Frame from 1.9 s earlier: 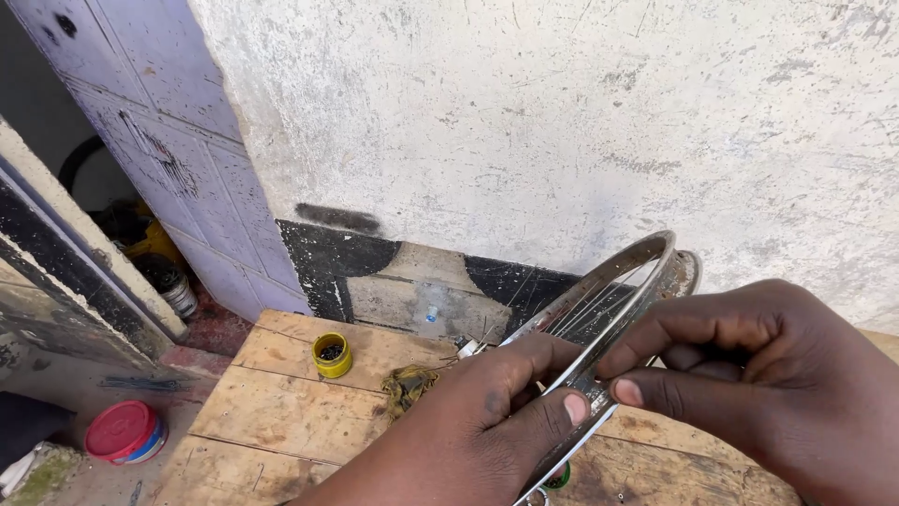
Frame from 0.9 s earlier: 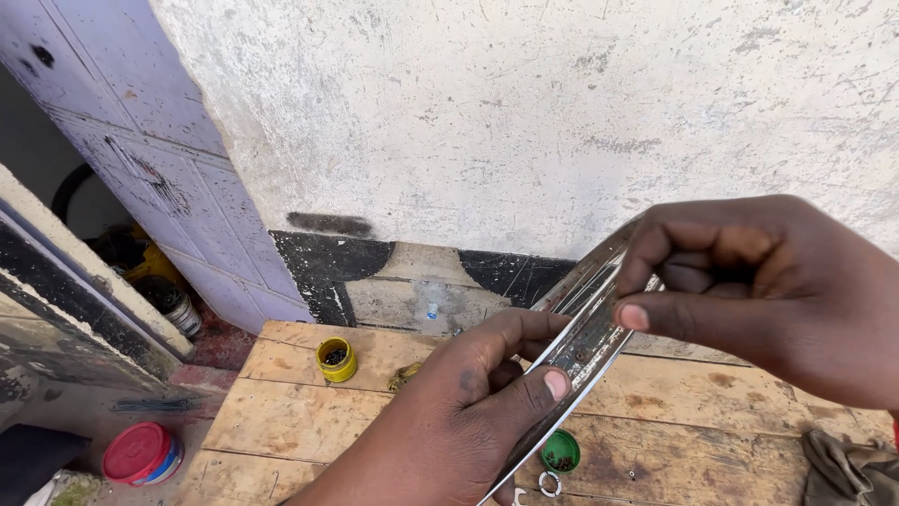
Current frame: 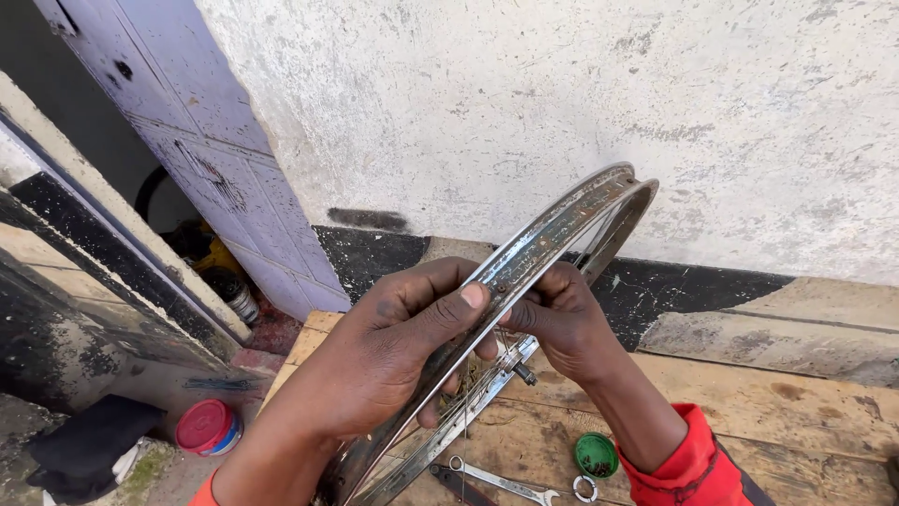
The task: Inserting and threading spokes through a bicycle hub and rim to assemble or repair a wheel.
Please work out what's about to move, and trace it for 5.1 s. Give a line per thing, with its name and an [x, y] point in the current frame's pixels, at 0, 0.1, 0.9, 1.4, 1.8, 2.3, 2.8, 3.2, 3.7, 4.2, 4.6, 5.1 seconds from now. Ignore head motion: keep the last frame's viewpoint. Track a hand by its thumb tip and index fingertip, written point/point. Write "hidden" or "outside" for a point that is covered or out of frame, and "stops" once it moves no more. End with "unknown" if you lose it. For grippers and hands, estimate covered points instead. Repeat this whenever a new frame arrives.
metal bicycle wheel with spokes: [492, 337] [493, 334] [487, 306] [480, 317] [486, 312] [497, 311] [501, 310] [505, 311] [503, 313] [497, 326] [524, 323] [559, 326]
left hand: [477, 291]/[506, 296] [469, 284]/[504, 286] [430, 260]/[460, 272] [430, 251]/[447, 265] [437, 240]/[448, 252] [434, 234]/[446, 268] [442, 235]/[452, 259] [447, 238]/[459, 258] [450, 246]/[459, 271] [481, 270]/[498, 290] [484, 294]/[528, 297] [553, 349]/[550, 343]
right hand: [499, 317]/[494, 294] [505, 302]/[512, 268] [492, 283]/[521, 285] [471, 285]/[514, 292] [475, 283]/[517, 293] [496, 280]/[539, 298] [484, 283]/[538, 298] [485, 285]/[537, 298] [484, 285]/[530, 298] [506, 293]/[519, 289] [542, 313]/[549, 297] [550, 337]/[555, 314]

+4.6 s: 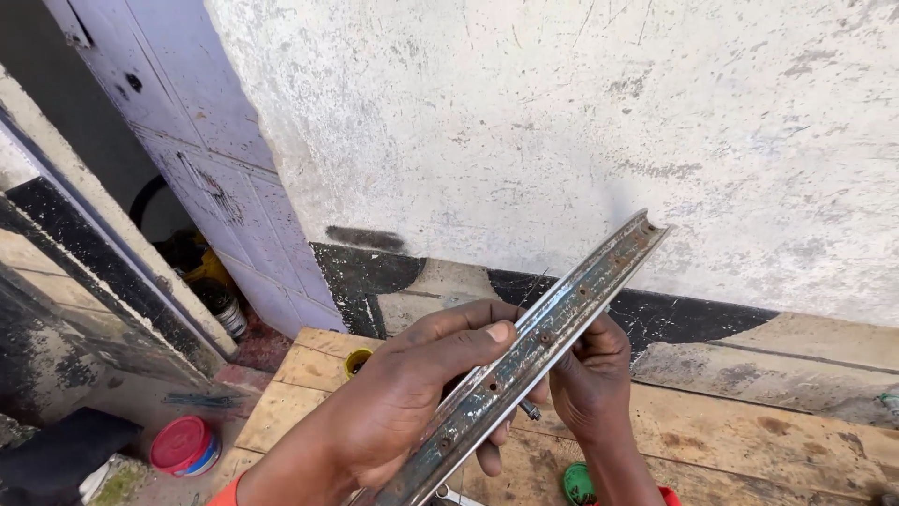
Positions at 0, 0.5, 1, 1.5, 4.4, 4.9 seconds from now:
metal bicycle wheel with spokes: [531, 354] [564, 358] [579, 350] [574, 347] [566, 339] [566, 341]
left hand: [496, 326]/[538, 330] [561, 384]/[558, 377] [540, 380]/[567, 394] [565, 404]/[549, 393] [554, 391]/[567, 407] [550, 395]/[563, 418]
right hand: [546, 342]/[554, 327] [553, 367]/[559, 343] [573, 364]/[558, 336] [590, 370]/[573, 347] unknown

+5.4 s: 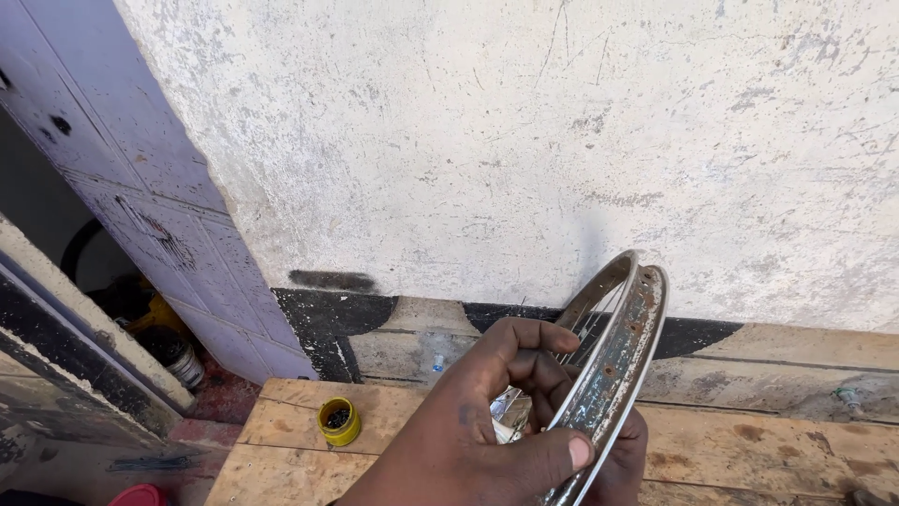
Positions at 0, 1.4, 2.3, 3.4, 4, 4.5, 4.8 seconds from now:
metal bicycle wheel with spokes: [593, 379] [482, 380] [515, 374] [497, 383] [493, 387] [510, 394] [514, 396]
left hand: [577, 435]/[577, 350] [476, 422]/[508, 386] [486, 471]/[526, 439] [478, 481]/[504, 423] [474, 487]/[503, 423] [488, 504]/[505, 416] outside/[505, 422]
right hand: [571, 423]/[571, 391] [496, 357]/[491, 370] [517, 416]/[507, 406] [563, 452]/[545, 423] [555, 428]/[537, 428] [607, 432]/[589, 405] [673, 445]/[681, 399]

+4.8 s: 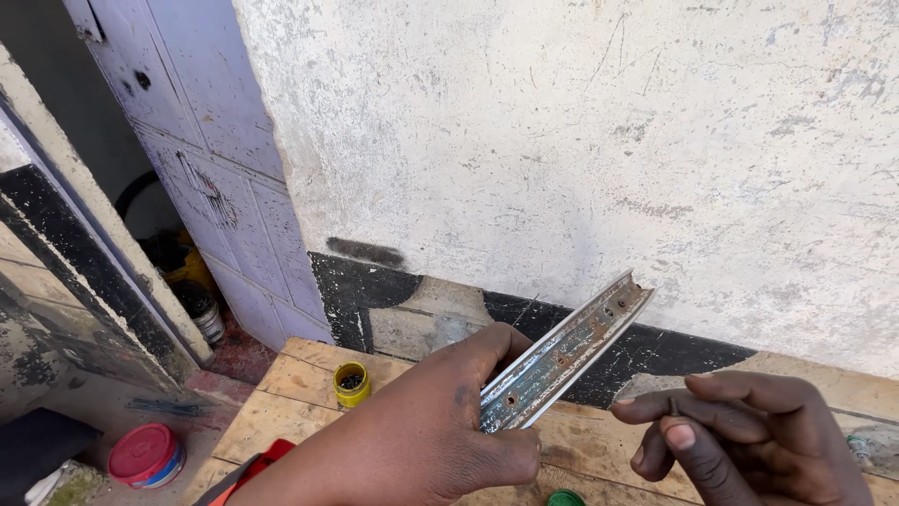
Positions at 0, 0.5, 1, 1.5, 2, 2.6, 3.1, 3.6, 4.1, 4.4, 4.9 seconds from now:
metal bicycle wheel with spokes: [551, 363] [534, 391] [522, 416] [522, 417] [522, 415] [537, 403] [530, 400] [511, 386] stops
left hand: [527, 454]/[536, 388] [520, 475]/[536, 397] [515, 492]/[529, 401] [511, 492]/[541, 392] [513, 491]/[538, 398] [515, 497]/[547, 435] [576, 495]/[574, 494] [587, 455]/[591, 455] [573, 441]/[582, 451] [566, 438]/[581, 449] [575, 442]/[586, 447]
right hand: [685, 432]/[698, 392] [583, 379]/[566, 393] [577, 398]/[574, 423] [583, 408]/[576, 425] [586, 404]/[576, 430] [594, 435]/[602, 447] [630, 484]/[642, 496] [593, 453]/[646, 484] [610, 471]/[630, 481] [624, 473]/[614, 470] [610, 468]/[610, 469]

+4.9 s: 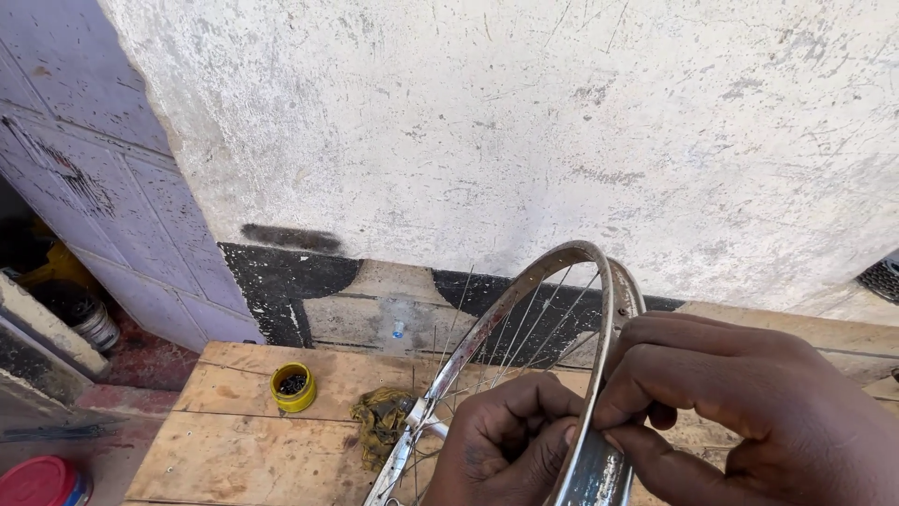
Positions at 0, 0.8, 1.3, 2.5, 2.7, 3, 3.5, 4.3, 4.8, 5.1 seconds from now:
left hand: [581, 426]/[591, 429] [576, 424]/[582, 410] [588, 427]/[583, 423] [572, 405]/[605, 422] [576, 414]/[614, 413] [571, 412]/[598, 411] [570, 411]/[607, 411] [565, 406]/[614, 403] [557, 414]/[608, 407] [549, 399]/[587, 406]
right hand: [622, 449]/[627, 452] [635, 503]/[621, 461] [622, 448]/[629, 412] [628, 471]/[640, 434] [627, 471]/[633, 438] [627, 471]/[623, 441] [623, 472]/[620, 443] [613, 474]/[614, 447] [607, 478]/[610, 448] [575, 484]/[587, 446]

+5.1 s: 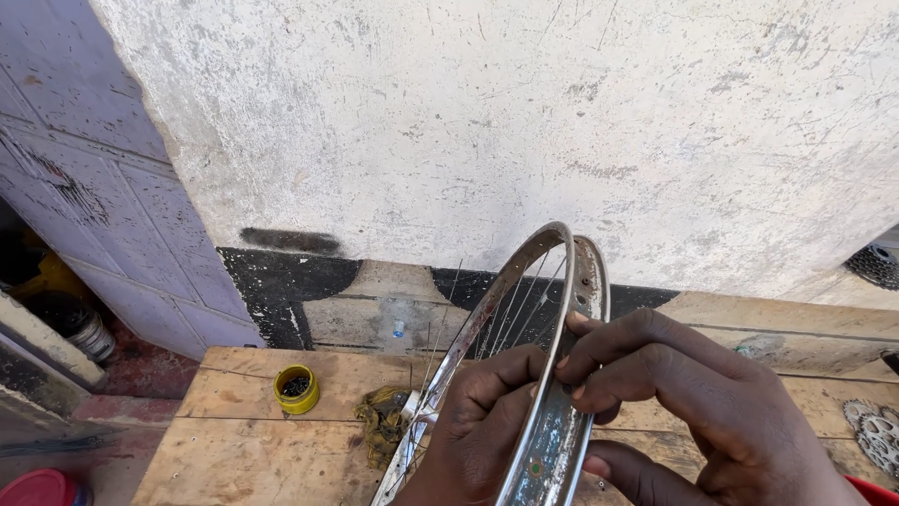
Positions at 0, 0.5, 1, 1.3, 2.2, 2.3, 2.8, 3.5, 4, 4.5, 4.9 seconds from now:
metal bicycle wheel with spokes: [503, 368] [486, 394] [545, 431] [556, 429] [521, 370] [521, 369] [515, 364] [516, 305] [496, 303] [512, 299] [510, 291]
left hand: [547, 389]/[583, 395] [541, 345]/[559, 365] [563, 445]/[573, 387] [562, 446]/[553, 427] [500, 414]/[485, 400] [498, 406]/[490, 398] [487, 398]/[481, 395] [516, 408]/[524, 360] [510, 388]/[508, 347] [482, 380]/[496, 333] [473, 372]/[491, 327]
right hand: [574, 466]/[584, 430] outside/[597, 342] outside/[728, 429] [675, 474]/[747, 419] [625, 329]/[645, 304] [640, 325]/[652, 298] [636, 319]/[650, 292] [501, 173]/[483, 140] [483, 183]/[463, 159] [530, 198]/[522, 146] [541, 363]/[541, 340]

